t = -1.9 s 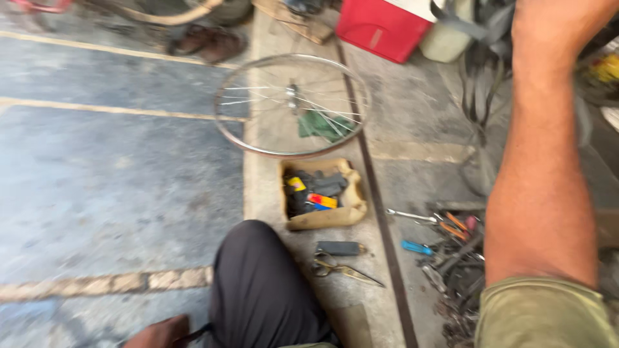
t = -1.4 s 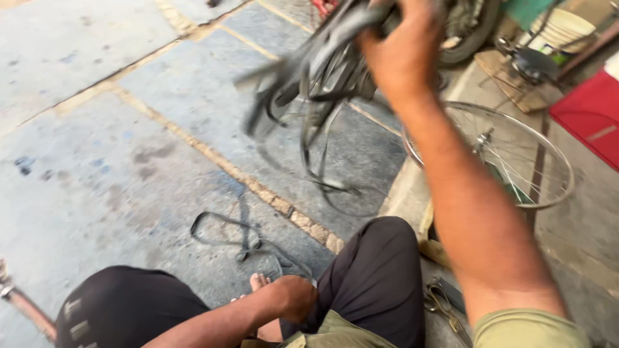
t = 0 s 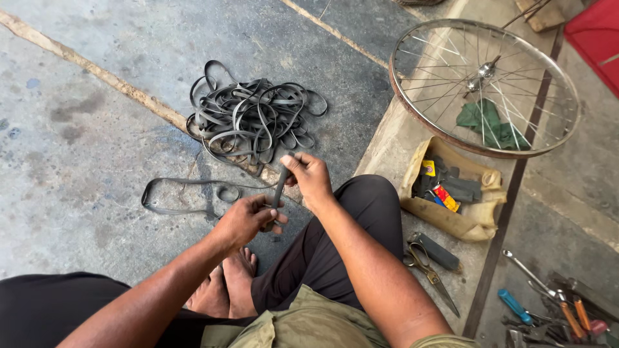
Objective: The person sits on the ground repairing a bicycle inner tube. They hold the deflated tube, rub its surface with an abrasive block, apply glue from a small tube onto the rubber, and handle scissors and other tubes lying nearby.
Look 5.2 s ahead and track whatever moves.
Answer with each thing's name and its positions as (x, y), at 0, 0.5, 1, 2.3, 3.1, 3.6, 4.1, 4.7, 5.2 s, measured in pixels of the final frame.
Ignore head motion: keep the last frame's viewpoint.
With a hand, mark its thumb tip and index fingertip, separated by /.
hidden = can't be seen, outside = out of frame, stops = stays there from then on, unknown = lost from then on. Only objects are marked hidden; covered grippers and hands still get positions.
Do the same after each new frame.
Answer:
single black rubber strip: (227, 193) (238, 196) (220, 188) (281, 183) (264, 173) (248, 183) (272, 179) (283, 186) (275, 185)
left hand: (273, 210)/(280, 201) (276, 219)/(283, 215) (266, 199)/(265, 177) (272, 206)/(279, 194) (240, 151)/(256, 119) (203, 131)/(250, 133) (265, 190)/(273, 177) (282, 210)/(288, 197) (272, 199)/(274, 189)
right hand: (283, 161)/(282, 169) (290, 147)/(286, 154) (268, 173)/(272, 180) (312, 132)/(306, 141) (243, 281)/(271, 266) (265, 238)/(277, 233) (276, 148)/(281, 158) (281, 156)/(279, 154) (274, 167)/(269, 157)

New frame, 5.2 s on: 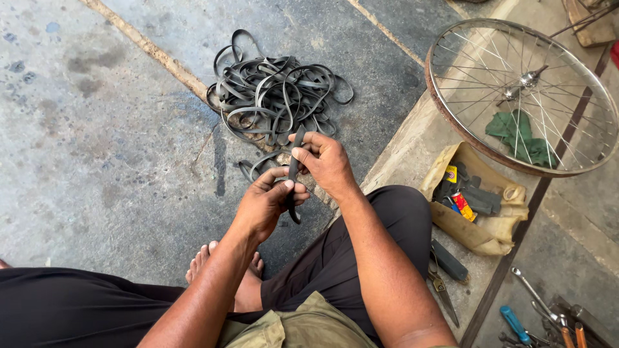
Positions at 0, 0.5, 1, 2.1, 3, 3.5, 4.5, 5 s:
single black rubber strip: (293, 169) (285, 168) (280, 169) (310, 161) (302, 165) (303, 166) (279, 170) (268, 162)
left hand: (287, 183)/(291, 173) (284, 179)/(286, 166) (281, 177)/(281, 165) (285, 188)/(289, 184) (289, 188)/(291, 175) (295, 189)/(304, 180) (285, 179)/(285, 172) (279, 163)/(284, 187)
right hand: (295, 150)/(291, 139) (299, 147)/(299, 142) (287, 163)/(288, 157) (361, 117)/(364, 112) (331, 130)/(332, 124) (325, 130)/(326, 125) (289, 175)/(290, 163) (285, 168)/(284, 164)

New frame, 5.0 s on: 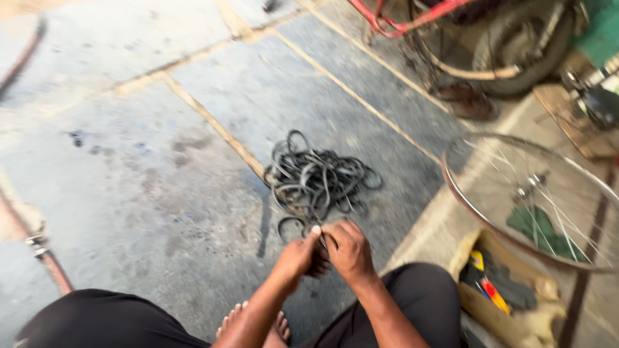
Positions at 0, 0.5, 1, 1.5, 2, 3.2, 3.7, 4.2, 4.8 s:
left hand: (317, 232)/(319, 254) (305, 228)/(307, 219) (314, 235)/(311, 217) (306, 231)/(307, 222) (312, 236)/(312, 224) (308, 237)/(308, 236) (303, 235)/(301, 237) (298, 234)/(297, 234) (279, 232)/(279, 228)
right hand: (325, 233)/(325, 229) (319, 240)/(312, 233) (319, 234)/(321, 220) (321, 230)/(316, 229) (316, 236)/(317, 234) (315, 237)/(314, 236) (314, 238)/(316, 235) (311, 244)/(309, 233) (320, 249)/(319, 234)

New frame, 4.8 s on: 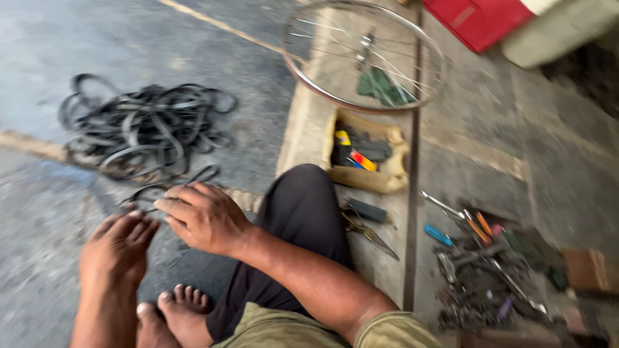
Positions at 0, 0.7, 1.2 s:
single black rubber strip: (160, 193) (176, 198) (176, 196)
brass-handled scissors: (365, 231) (365, 231) (377, 225)
left hand: (131, 217)/(131, 211) (163, 220)/(165, 213) (173, 219)/(174, 210)
right hand: (174, 217)/(162, 203) (372, 239)/(370, 231) (365, 234)/(367, 232)

